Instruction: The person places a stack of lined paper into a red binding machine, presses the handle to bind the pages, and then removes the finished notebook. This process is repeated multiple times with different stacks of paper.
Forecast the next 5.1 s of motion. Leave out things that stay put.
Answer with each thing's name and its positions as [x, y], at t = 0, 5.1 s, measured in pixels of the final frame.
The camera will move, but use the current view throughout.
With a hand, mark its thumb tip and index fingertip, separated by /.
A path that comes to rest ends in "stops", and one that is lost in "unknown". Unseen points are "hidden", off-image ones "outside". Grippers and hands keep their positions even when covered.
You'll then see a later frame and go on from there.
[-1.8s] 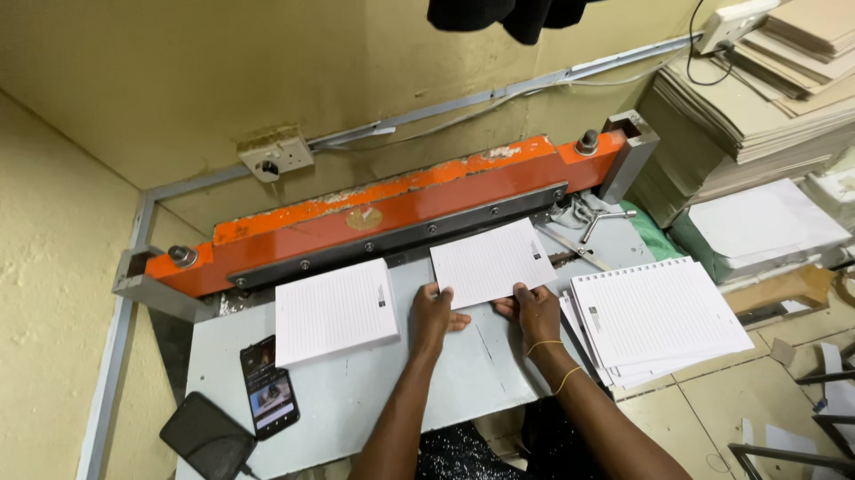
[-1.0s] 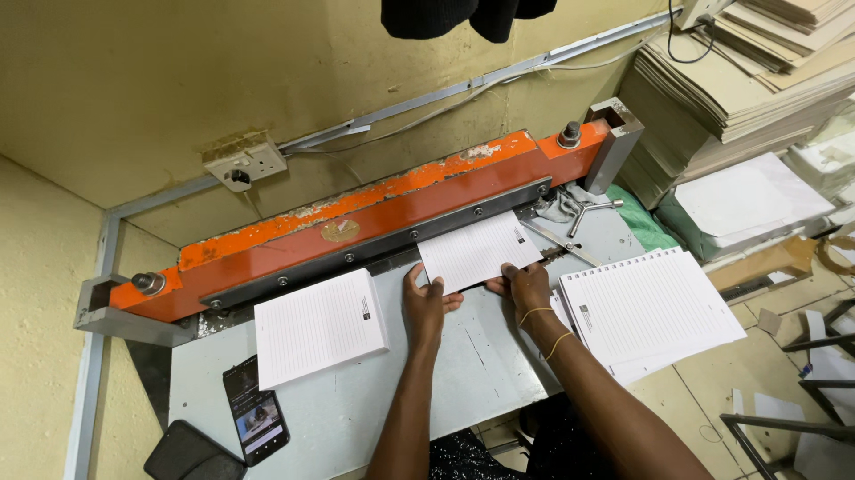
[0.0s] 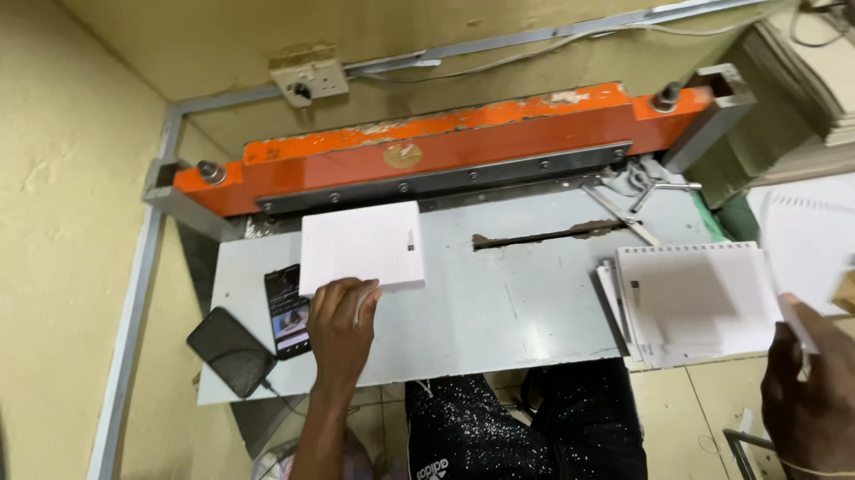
left hand: [379, 300]/[377, 289] [429, 342]/[448, 348]
right hand: [794, 338]/[793, 302] [481, 458]/[472, 479]

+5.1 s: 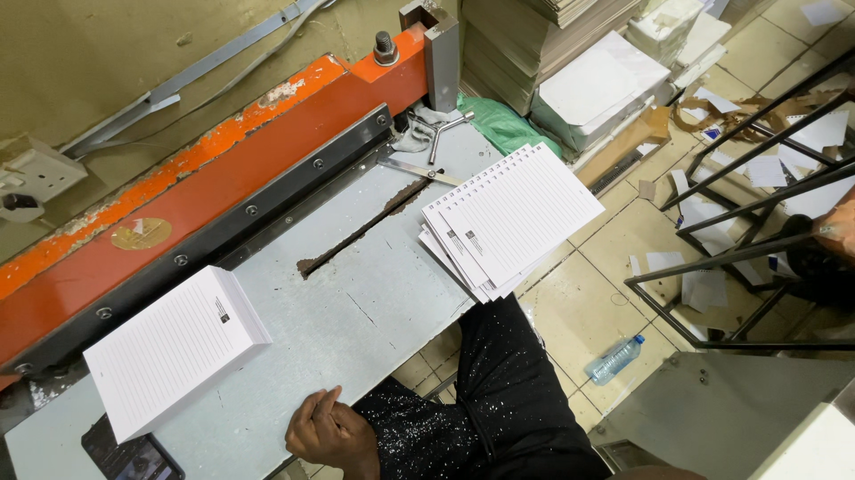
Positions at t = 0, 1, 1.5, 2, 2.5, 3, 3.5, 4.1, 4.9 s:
stack of hole-punched lined paper: [510, 217] [510, 217] [510, 217] [510, 217] [515, 216] [528, 251] [499, 297] [385, 285] [398, 287]
left hand: [316, 403]/[338, 397] [315, 403]/[339, 397] [314, 404]/[339, 397] [318, 405]/[340, 395] [327, 403]/[346, 394] [324, 408]/[344, 397] [376, 306]/[378, 283] [359, 340]/[328, 305] [384, 336]/[306, 273]
right hand: [435, 465]/outside [448, 396]/[461, 412] unknown

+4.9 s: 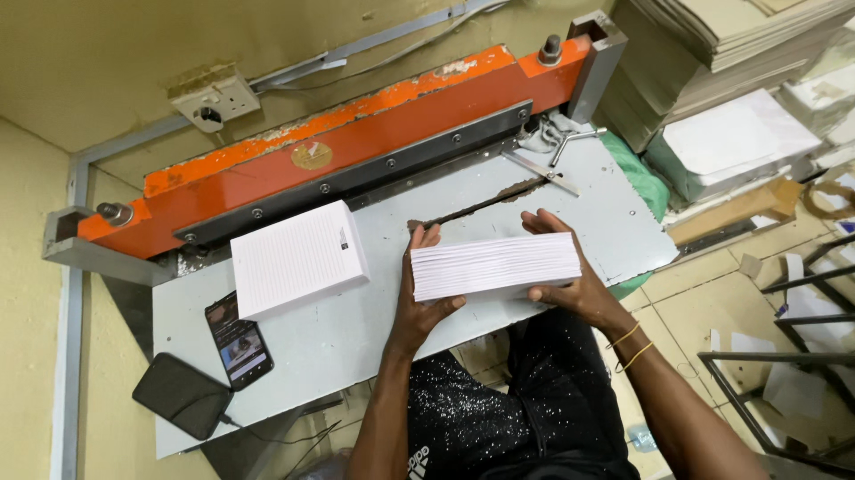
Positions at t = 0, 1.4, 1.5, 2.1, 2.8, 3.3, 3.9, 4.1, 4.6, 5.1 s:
stack of hole-punched lined paper: [494, 268] [551, 288] [548, 288] [550, 292] [622, 264] [625, 237] [613, 238] stops
thick stack of unpunched lined paper: [298, 259] [298, 259] [298, 259] [298, 259] [298, 259] [298, 259] [298, 259] [288, 259] [300, 264] [315, 282]
left hand: [469, 307]/[414, 235] [492, 271]/[487, 264] [491, 272]/[487, 266] [480, 299]/[467, 293] [424, 350]/[433, 337] [438, 348]/[446, 336] [253, 313]/[248, 303] [248, 307]/[227, 297] [324, 311]/[326, 311] [270, 358]/[262, 352]
right hand: [524, 308]/[543, 217] [593, 278]/[590, 263] [626, 297]/[598, 278] [585, 329]/[592, 305] [652, 308]/[597, 292] [660, 289]/[597, 275] [564, 323]/[570, 281] [461, 292]/[454, 271] [325, 221]/[337, 218] [388, 308]/[386, 301]

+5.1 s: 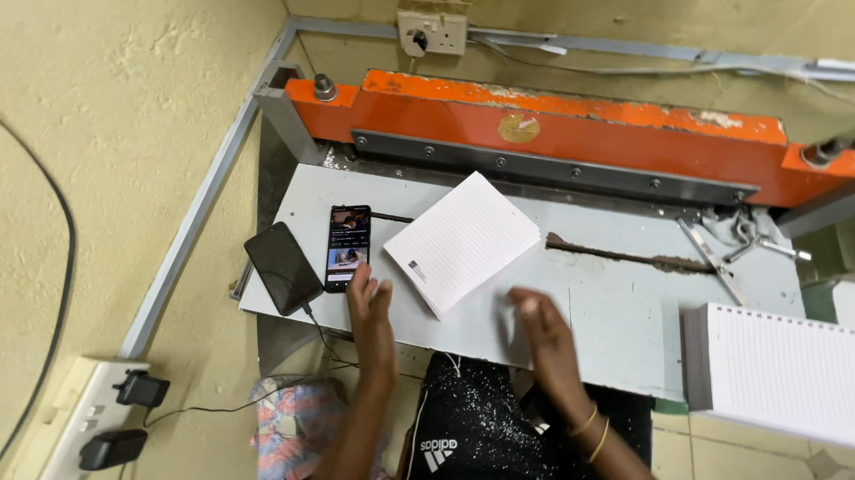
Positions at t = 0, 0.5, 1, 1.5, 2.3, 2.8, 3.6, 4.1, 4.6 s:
thick stack of unpunched lined paper: [462, 244] [466, 234] [449, 223] [448, 222] [484, 325] [479, 350] [520, 282] [522, 290] [507, 282]
left hand: [395, 287]/[373, 274] [419, 264]/[395, 244] [439, 269]/[438, 259] [406, 246]/[406, 234] [430, 339]/[402, 305] [426, 386]/[387, 350] [483, 332]/[457, 255] [482, 339]/[453, 273] [455, 318]/[418, 273]
right hand: [524, 308]/[509, 297] [532, 268]/[533, 257] [525, 276]/[511, 258] [533, 263]/[514, 255] [556, 316]/[546, 302] [526, 395]/[520, 379] [531, 343]/[601, 269] [544, 356]/[594, 266] [556, 320]/[542, 291]

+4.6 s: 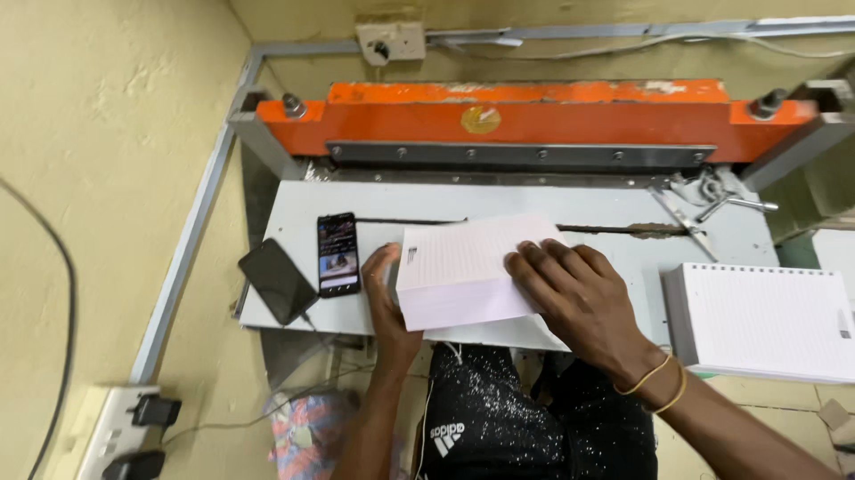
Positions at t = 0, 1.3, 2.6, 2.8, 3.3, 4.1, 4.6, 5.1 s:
thick stack of unpunched lined paper: [481, 271] [465, 297] [423, 226] stops
thin batch of lined paper: hidden hidden [420, 215] [419, 209] [487, 299] [538, 318] [586, 243] [595, 207]
left hand: [438, 312]/[399, 275] [407, 334]/[407, 319] [409, 308]/[401, 292] [384, 291]/[407, 283] [431, 293]/[422, 274] [489, 314]/[486, 305] [535, 243]/[523, 242] [531, 237]/[523, 227]
right hand: [534, 301]/[513, 275] [534, 331]/[511, 327] [455, 257]/[455, 262] [472, 247]/[460, 246] [536, 319]/[562, 294] [565, 335]/[558, 351] [607, 291]/[598, 304] [613, 244]/[607, 249]

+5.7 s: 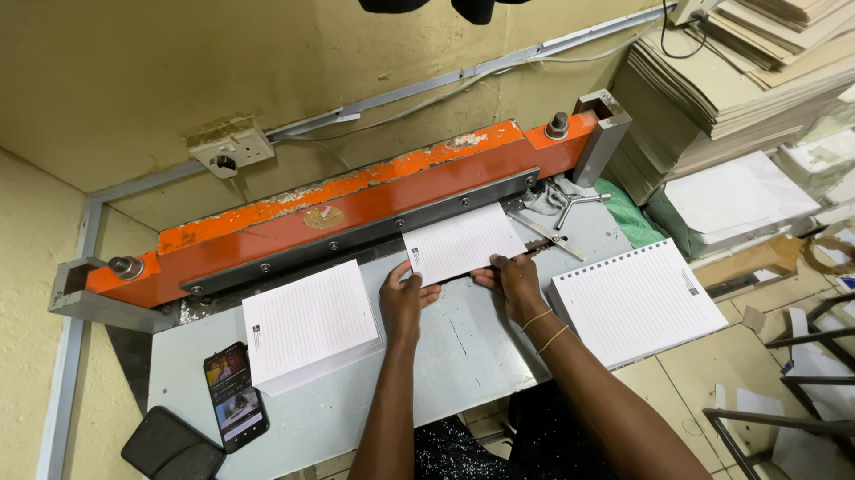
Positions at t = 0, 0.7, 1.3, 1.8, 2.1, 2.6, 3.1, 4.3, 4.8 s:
thin batch of lined paper: [464, 243] [464, 246] [465, 241] [669, 257] [640, 294] stops
thin batch of lined paper: hidden hidden hidden hidden hidden [299, 316] [417, 374] [466, 252] [461, 244]
left hand: [418, 285]/[411, 273] [422, 286]/[413, 270] [419, 285]/[407, 268] [331, 359]/[327, 355] [323, 358]/[325, 354] [315, 373]/[316, 366] [353, 404]/[362, 379] [425, 298]/[418, 292] [418, 291]/[410, 282]
right hand: [496, 267]/[496, 267] [496, 267]/[497, 267] [498, 259]/[497, 263] [656, 345]/[633, 318] [612, 358]/[601, 331] [329, 306]/[332, 309] [464, 371]/[478, 359] [498, 276]/[495, 283] [491, 270]/[487, 274]

